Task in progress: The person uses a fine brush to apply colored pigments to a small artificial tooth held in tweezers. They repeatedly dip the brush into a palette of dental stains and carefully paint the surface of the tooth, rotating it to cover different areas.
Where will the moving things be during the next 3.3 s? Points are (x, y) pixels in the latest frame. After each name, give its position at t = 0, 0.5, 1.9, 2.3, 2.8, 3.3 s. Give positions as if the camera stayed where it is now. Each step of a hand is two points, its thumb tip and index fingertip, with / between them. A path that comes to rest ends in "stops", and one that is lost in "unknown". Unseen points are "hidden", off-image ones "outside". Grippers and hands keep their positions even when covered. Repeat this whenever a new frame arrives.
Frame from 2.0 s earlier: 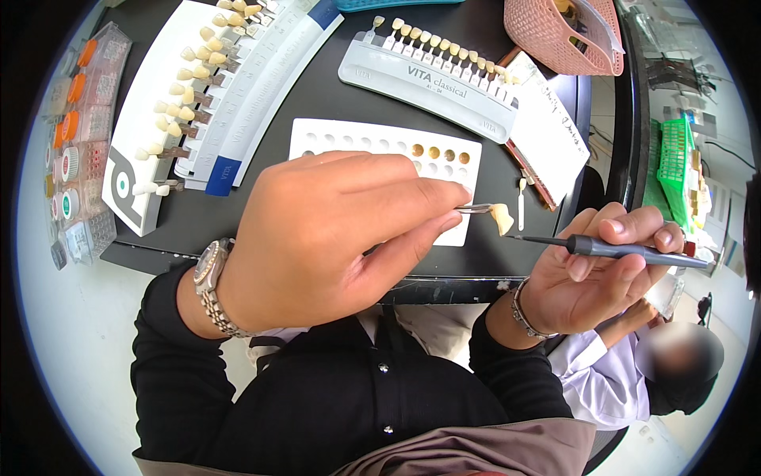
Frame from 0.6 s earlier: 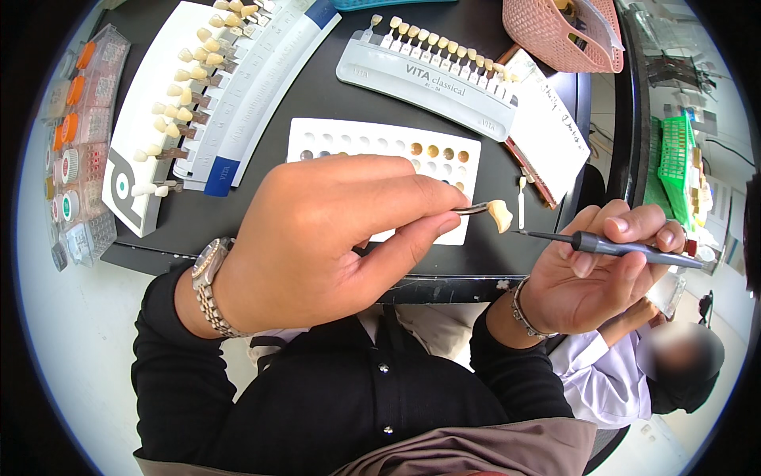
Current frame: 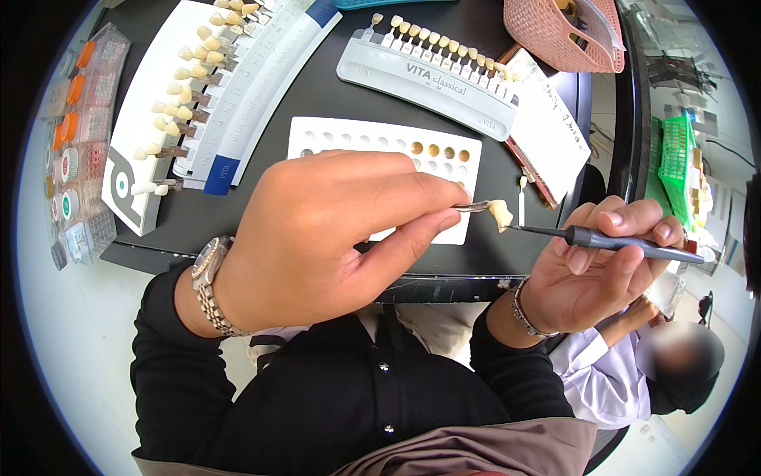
left hand: (431, 213)/(451, 196) (427, 215)/(444, 201) (428, 234)/(435, 219) (426, 232)/(437, 215) (431, 229)/(441, 215) (432, 229)/(442, 216)

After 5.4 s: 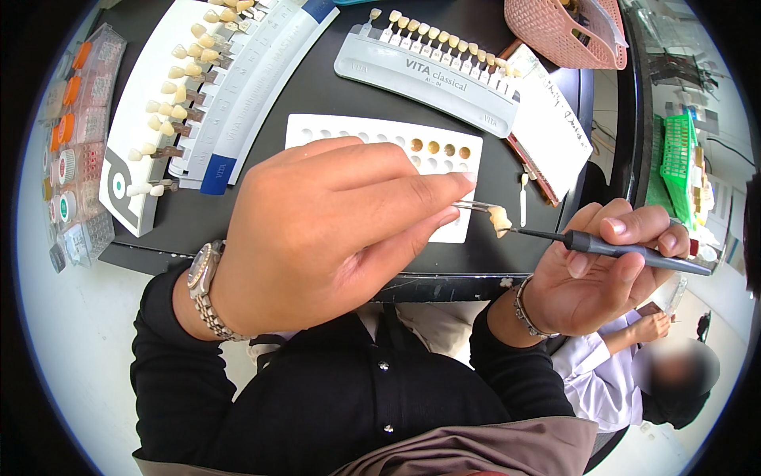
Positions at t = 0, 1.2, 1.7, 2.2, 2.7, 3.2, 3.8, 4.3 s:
small ivory artificial tooth: (499, 220) (502, 225) (501, 229) (499, 230) (495, 225) (486, 221) (447, 186) (414, 163)
curved metal tweezers: (463, 205) (461, 214) (461, 225) (460, 228) (458, 227) (448, 227) (409, 206) (380, 188)
fine brush with dark grey handle: (611, 249) (617, 258) (615, 260) (612, 259) (611, 255) (609, 254) (578, 188) (531, 172)
left hand: (417, 213)/(462, 183) (426, 219)/(461, 201) (419, 236)/(433, 221) (418, 238)/(429, 225) (431, 239)/(431, 229) (426, 237)/(430, 231) (383, 219)/(401, 223) (359, 200)/(371, 202)
right hand: (644, 264)/(667, 236) (645, 268)/(672, 241) (646, 274)/(672, 241) (646, 273)/(670, 242) (642, 270)/(668, 238) (637, 273)/(664, 239) (560, 175)/(596, 165) (484, 168)/(526, 148)

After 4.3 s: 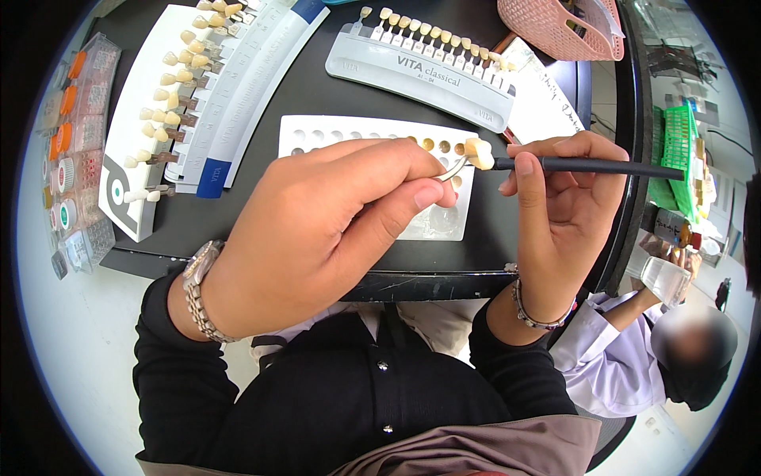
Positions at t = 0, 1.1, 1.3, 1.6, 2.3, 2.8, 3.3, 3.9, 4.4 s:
small ivory artificial tooth: (479, 154) (486, 180) (488, 181) (488, 182) (487, 178) (492, 181) (490, 171) (488, 160) (475, 127)
curved metal tweezers: (444, 177) (452, 202) (452, 203) (453, 202) (452, 198) (457, 204) (455, 196) (452, 188) (432, 167)
fine brush with dark grey handle: (571, 164) (608, 223) (608, 223) (606, 223) (606, 221) (612, 223) (608, 217) (616, 189) (569, 156)
left hand: (428, 190)/(429, 192) (426, 218)/(420, 225) (425, 218)/(417, 223) (423, 217)/(418, 222) (427, 215)/(420, 219) (435, 219)/(424, 224) unknown
right hand: (528, 159)/(566, 141) (646, 248)/(661, 216) (645, 248)/(660, 216) (642, 247)/(661, 215) (639, 243)/(661, 213) (647, 247)/(665, 215) (641, 240)/(662, 210) (634, 196)/(653, 182) (531, 149)/(565, 136)

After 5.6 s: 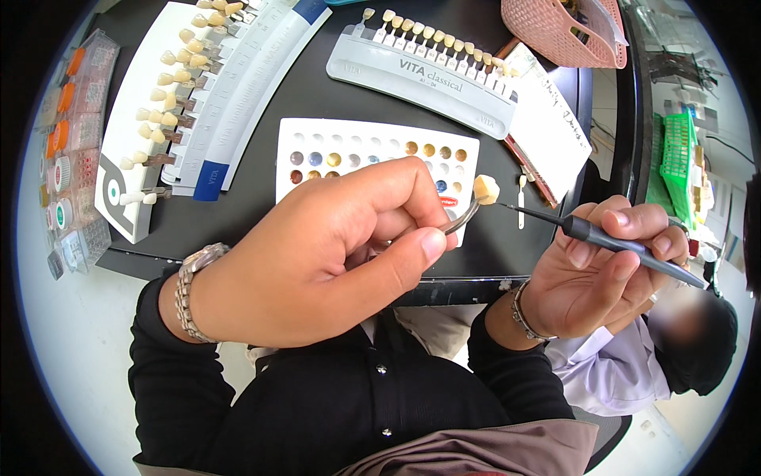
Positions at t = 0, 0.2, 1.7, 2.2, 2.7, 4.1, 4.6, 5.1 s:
fine brush with dark grey handle: (605, 240) (600, 237) (601, 238) (601, 240) (609, 246) (591, 246) (595, 244) (589, 239)
left hand: (423, 245)/(426, 240) (423, 247)/(424, 242) (426, 249)/(423, 246) (424, 248)/(421, 245) (431, 250)/(424, 254) (442, 238)/(427, 256) (441, 240)/(430, 254) unknown
right hand: (632, 256)/(657, 236) (629, 254)/(653, 233) (630, 260)/(655, 239) (630, 260)/(654, 243) (636, 265)/(660, 244) (629, 273)/(650, 253) (642, 279)/(641, 246) (633, 274)/(640, 242)

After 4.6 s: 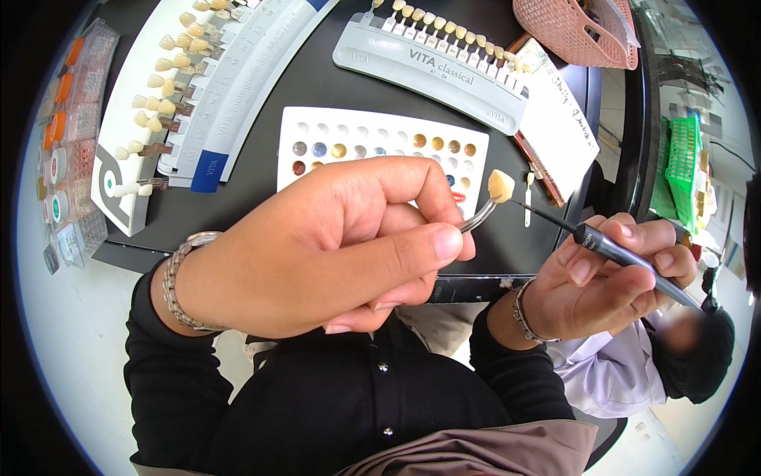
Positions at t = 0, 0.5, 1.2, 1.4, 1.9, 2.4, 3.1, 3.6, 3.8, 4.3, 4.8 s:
small ivory artificial tooth: (501, 186) (503, 190) (505, 196) (520, 211) (519, 211) (508, 228) (512, 184) (516, 144) (514, 106) (515, 142) (503, 161)
curved metal tweezers: (465, 226) (465, 230) (465, 235) (468, 234) (467, 238) (448, 229) (434, 196) (434, 219) (434, 225) (433, 239) (467, 213)
fine brush with dark grey handle: (614, 250) (607, 244) (630, 245) (637, 240) (626, 270) (663, 232) (598, 337) (566, 333) (627, 296) (701, 128) (665, 212)
right hand: (658, 289)/(657, 255) (651, 284)/(657, 250) (675, 285)/(670, 245) (679, 259)/(687, 199) (656, 318)/(711, 253) (679, 256)/(688, 240) (606, 338)/(609, 310) (587, 315)/(595, 276) (636, 288)/(641, 262) (704, 131)/(693, 105) (678, 239)/(671, 190)

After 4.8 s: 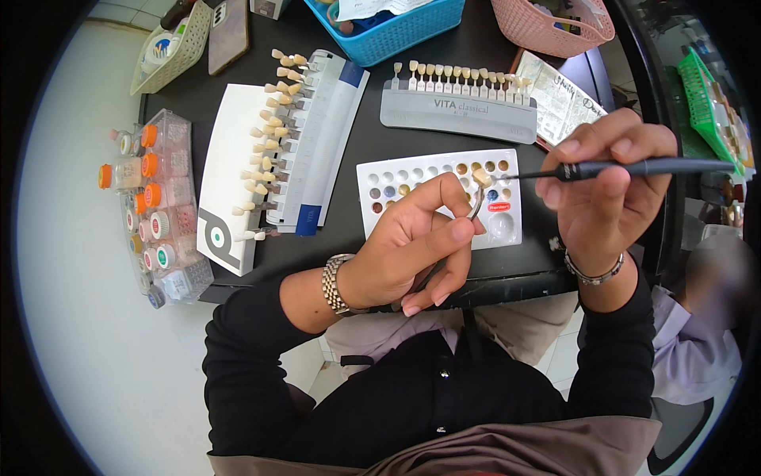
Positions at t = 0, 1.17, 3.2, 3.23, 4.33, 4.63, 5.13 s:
small ivory artificial tooth: (482, 178) hidden (501, 226) (500, 226) (513, 238) stops
curved metal tweezers: (465, 223) hidden (474, 249) (474, 250) (466, 253) (463, 246) (461, 245)
fine brush with dark grey handle: (612, 169) (607, 180) (614, 207) (614, 207) (620, 195) (621, 202) (619, 207)
right hand: (625, 187)/(621, 145) (614, 194)/(611, 154) (633, 235)/(629, 184) (633, 234)/(629, 183) (651, 205)/(636, 169) (653, 211)/(638, 185) (652, 221)/(637, 189)

